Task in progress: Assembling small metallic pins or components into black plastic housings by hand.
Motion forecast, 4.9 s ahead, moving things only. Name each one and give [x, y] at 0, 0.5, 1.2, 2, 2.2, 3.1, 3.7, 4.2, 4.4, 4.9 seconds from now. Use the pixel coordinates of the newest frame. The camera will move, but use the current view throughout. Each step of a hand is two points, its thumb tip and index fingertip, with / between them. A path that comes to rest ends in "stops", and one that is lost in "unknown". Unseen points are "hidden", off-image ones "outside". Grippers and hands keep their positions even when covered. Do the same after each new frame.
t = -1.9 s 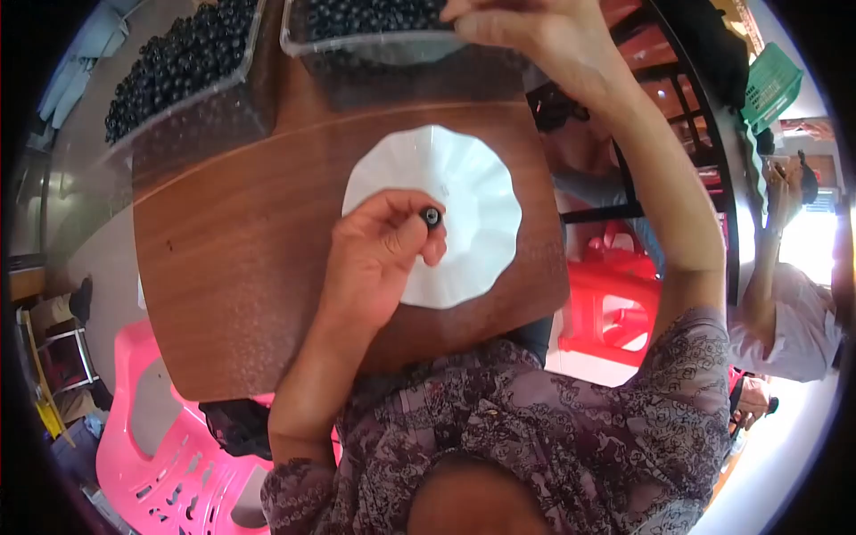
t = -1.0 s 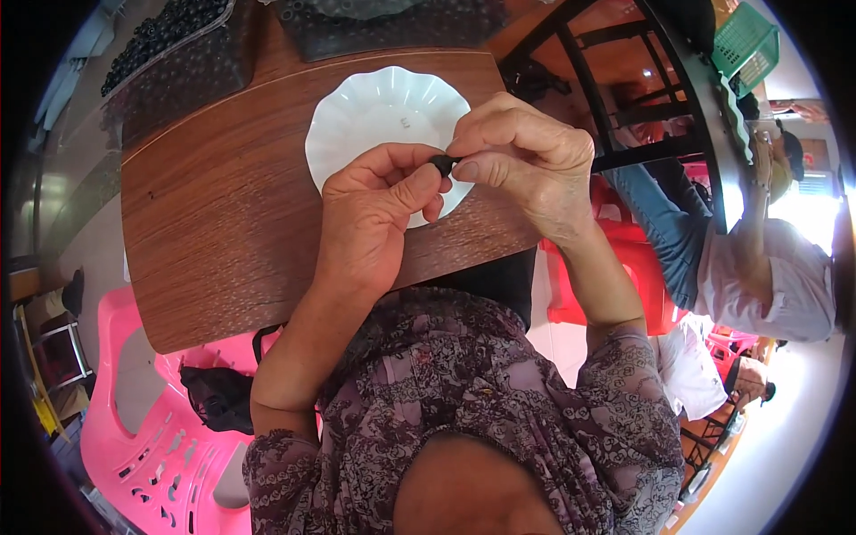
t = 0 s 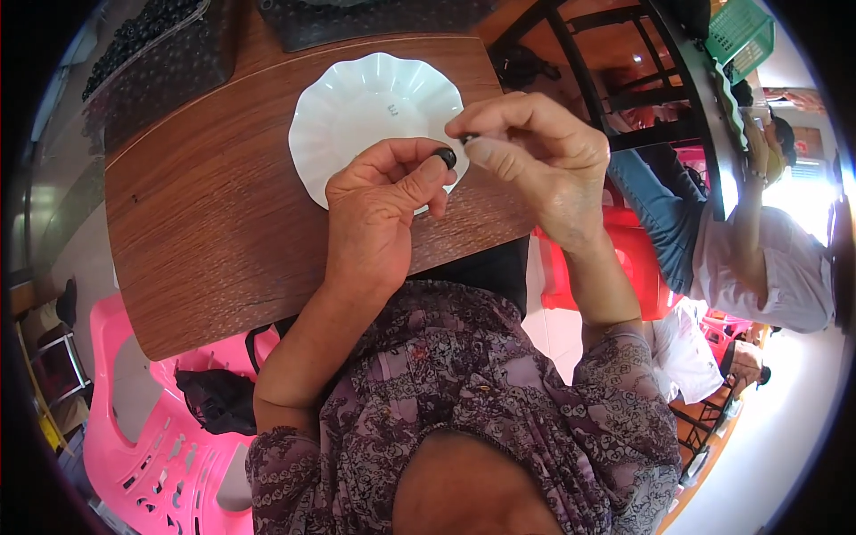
black plastic housing: [445, 158] [442, 160] [451, 162] [461, 172] [460, 171] [457, 176] [454, 181] [453, 175] [452, 178] hidden
small black insert: [468, 138] [459, 156] [461, 157] [467, 160] [466, 158] [458, 166] [456, 166] [455, 167] hidden hidden
left hand: [439, 159]/[442, 148] [435, 162]/[438, 151] [442, 163]/[446, 154] [447, 172]/[456, 162] [447, 171]/[453, 163] [439, 170]/[444, 171] [435, 171]/[440, 174] [437, 165]/[444, 174] [437, 168]/[444, 179] [423, 184]/[430, 183]
right hand: [473, 146]/[473, 130] [469, 159]/[466, 146] [470, 160]/[461, 144] [478, 161]/[474, 148] [477, 165]/[471, 149] [461, 188]/[468, 158] [449, 195]/[458, 165] [444, 187]/[460, 160] [446, 189]/[462, 165] [428, 206]/[437, 176]

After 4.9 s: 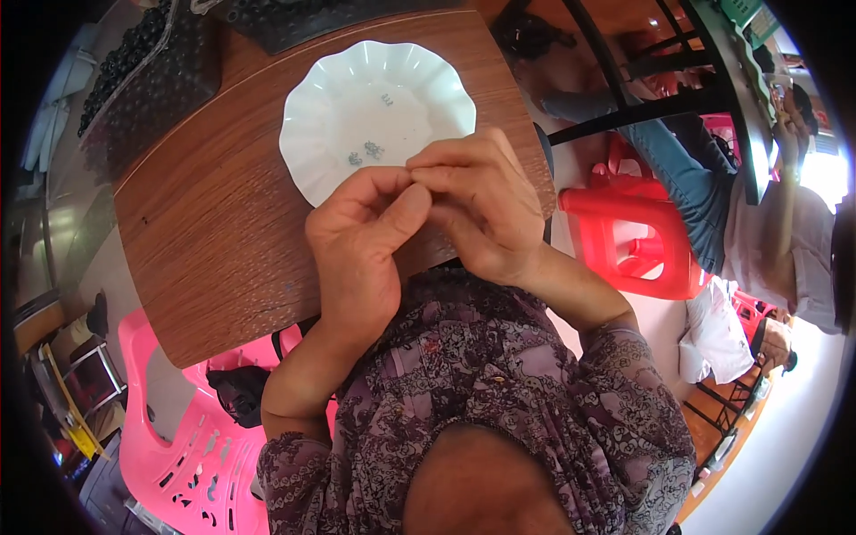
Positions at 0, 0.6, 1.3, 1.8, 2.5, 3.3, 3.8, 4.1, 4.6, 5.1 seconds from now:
black plastic housing: hidden hidden hidden hidden outside [345, 120] [355, 136] [363, 146] [375, 131] [363, 130]
small metal pin component: [387, 99] hidden hidden hidden hidden [365, 107] [358, 135] hidden hidden hidden
left hand: [415, 182]/[425, 178] [103, 94]/[98, 92] outside outside outside [320, 122]/[346, 103] [326, 122]/[367, 127] [341, 127]/[375, 126] [345, 122]/[381, 121] [347, 122]/[375, 125]
right hand: [427, 202]/[428, 172] [405, 99]/[400, 86] [420, 100]/[402, 91] [417, 92]/[415, 78] [418, 85]/[411, 72] [392, 115]/[388, 90] [382, 138]/[378, 121] [385, 146]/[381, 123] [395, 138]/[386, 110] [385, 135]/[364, 107]

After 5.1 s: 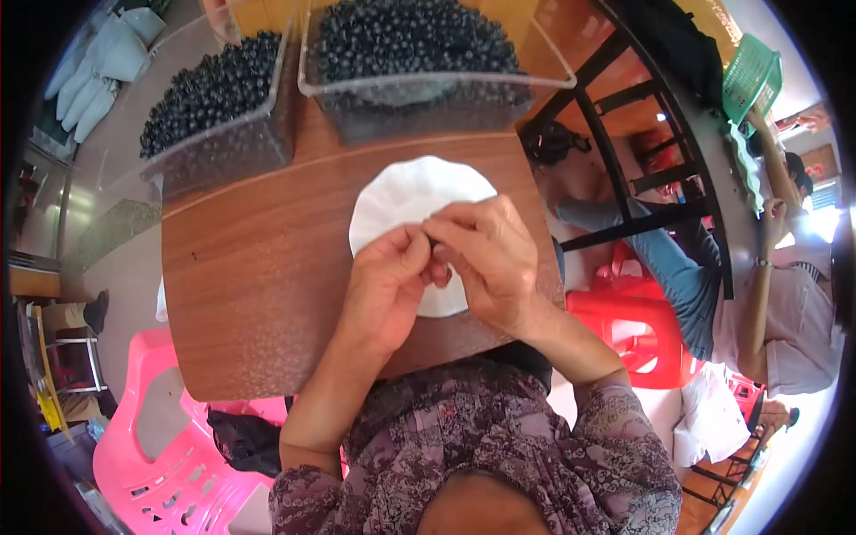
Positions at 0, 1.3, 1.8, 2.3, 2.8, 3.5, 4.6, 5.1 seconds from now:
black plastic housing: [431, 239] [423, 215] [423, 216] [403, 192] [401, 213] [435, 246] [469, 246] [478, 252]
small black insert: hidden hidden hidden [433, 177] [438, 202] [444, 237] [472, 239] [479, 244]
left hand: [419, 231]/[438, 236] [410, 215]/[424, 209] [410, 217]/[425, 210] [394, 196]/[404, 186] [397, 216]/[399, 204] [430, 251]/[432, 235] [460, 245]/[466, 238] [468, 252]/[474, 246]
right hand: [446, 246]/[438, 224] [418, 31]/[396, 31] [414, 31]/[405, 27] [453, 178]/[445, 166] [430, 237]/[428, 227] [453, 243]/[450, 227] [480, 260]/[477, 235] [486, 259]/[488, 239]

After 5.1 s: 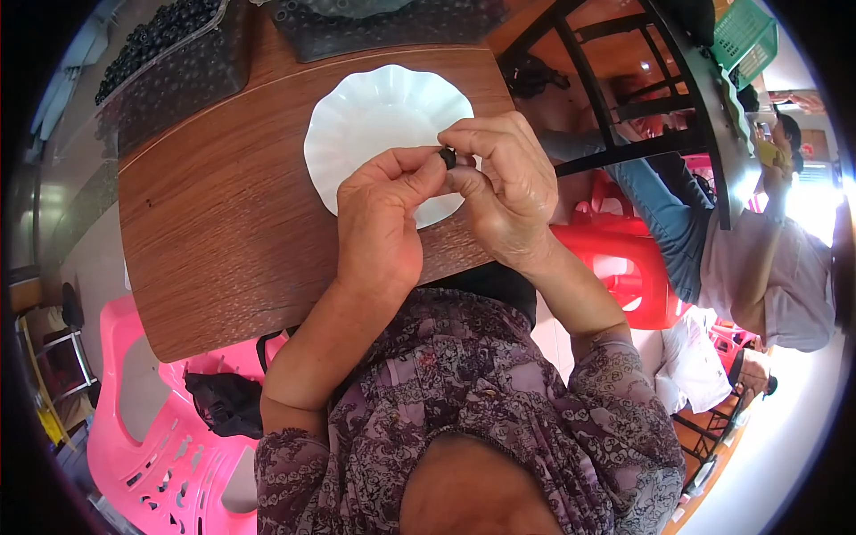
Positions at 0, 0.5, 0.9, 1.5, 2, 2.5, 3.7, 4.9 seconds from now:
black plastic housing: [447, 158] [438, 155] [438, 159] [445, 162] [433, 163] [242, 96] [400, 159] hidden
left hand: [436, 158]/[442, 153] [423, 155]/[433, 151] [421, 158]/[432, 151] [431, 166]/[438, 161] [413, 156]/[424, 157] [233, 109]/[242, 85] [384, 154]/[396, 158] outside
right hand: [456, 167]/[458, 139] [446, 164]/[448, 138] [445, 173]/[443, 141] [444, 174]/[455, 144] [429, 178]/[435, 148] [426, 156]/[420, 129] [406, 178]/[407, 141] [416, 161]/[413, 148]

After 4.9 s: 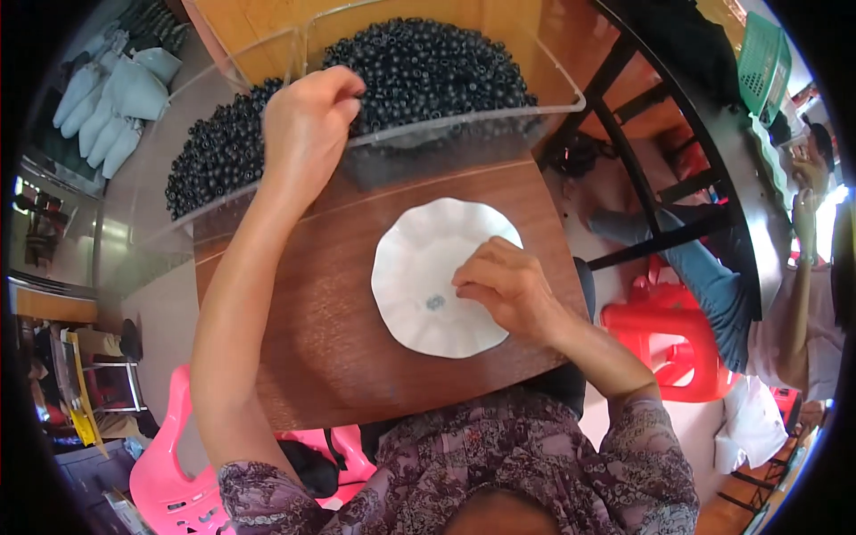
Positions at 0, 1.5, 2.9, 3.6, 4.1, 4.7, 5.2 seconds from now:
left hand: [352, 101]/[355, 88] [444, 274]/[450, 249] [445, 280]/[455, 268] [439, 280]/[452, 273] [441, 280]/[453, 272] [426, 271]/[437, 260] [434, 283]/[447, 269]
right hand: [468, 291]/[465, 283] [492, 274]/[495, 260] [474, 291]/[457, 274] [385, 72]/[387, 65] [401, 67]/[387, 50] [414, 97]/[410, 95] [470, 266]/[461, 254]

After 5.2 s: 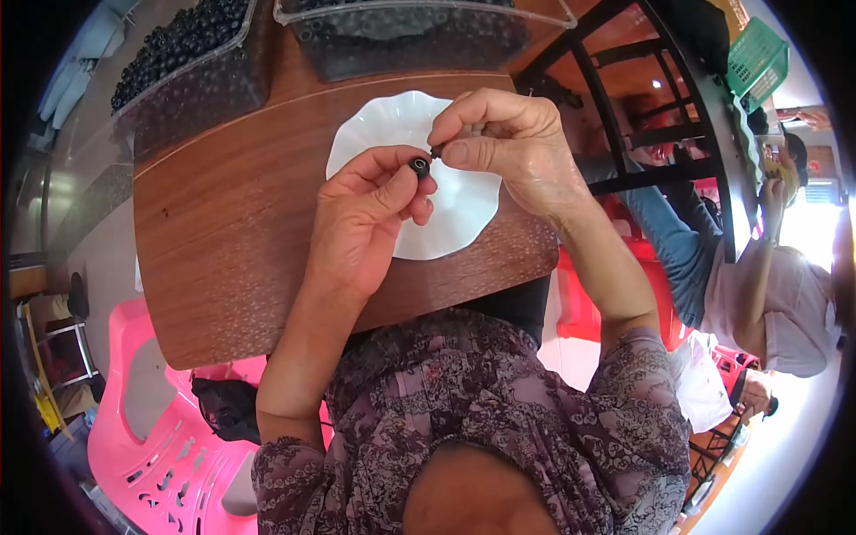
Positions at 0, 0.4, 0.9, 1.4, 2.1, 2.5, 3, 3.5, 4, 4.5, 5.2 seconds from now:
black plastic housing: [419, 167] [434, 187] [440, 185] [444, 175] [458, 184] [454, 189] [449, 193] [448, 198] [445, 214] [437, 206] [428, 200]
small black insert: [437, 150] [445, 177] [450, 179] [448, 167] [455, 175] [459, 178] [450, 185] [446, 190] hidden hidden hidden
left hand: [403, 168]/[418, 156] [427, 190]/[433, 174] [437, 191]/[437, 173] [440, 178]/[441, 166] [443, 181]/[450, 180] [432, 185]/[444, 188] [431, 189]/[437, 190] [433, 190]/[439, 193] [432, 200]/[437, 209] [423, 189]/[430, 199] [402, 196]/[421, 197]
right hand: [447, 150]/[439, 135] [456, 179]/[449, 165] [457, 185]/[452, 173] [461, 193]/[455, 168] [462, 192]/[468, 166] [456, 198]/[471, 173] [437, 213]/[463, 180] [438, 218]/[459, 188] [434, 226]/[452, 197] [428, 219]/[448, 197] [420, 216]/[443, 195]

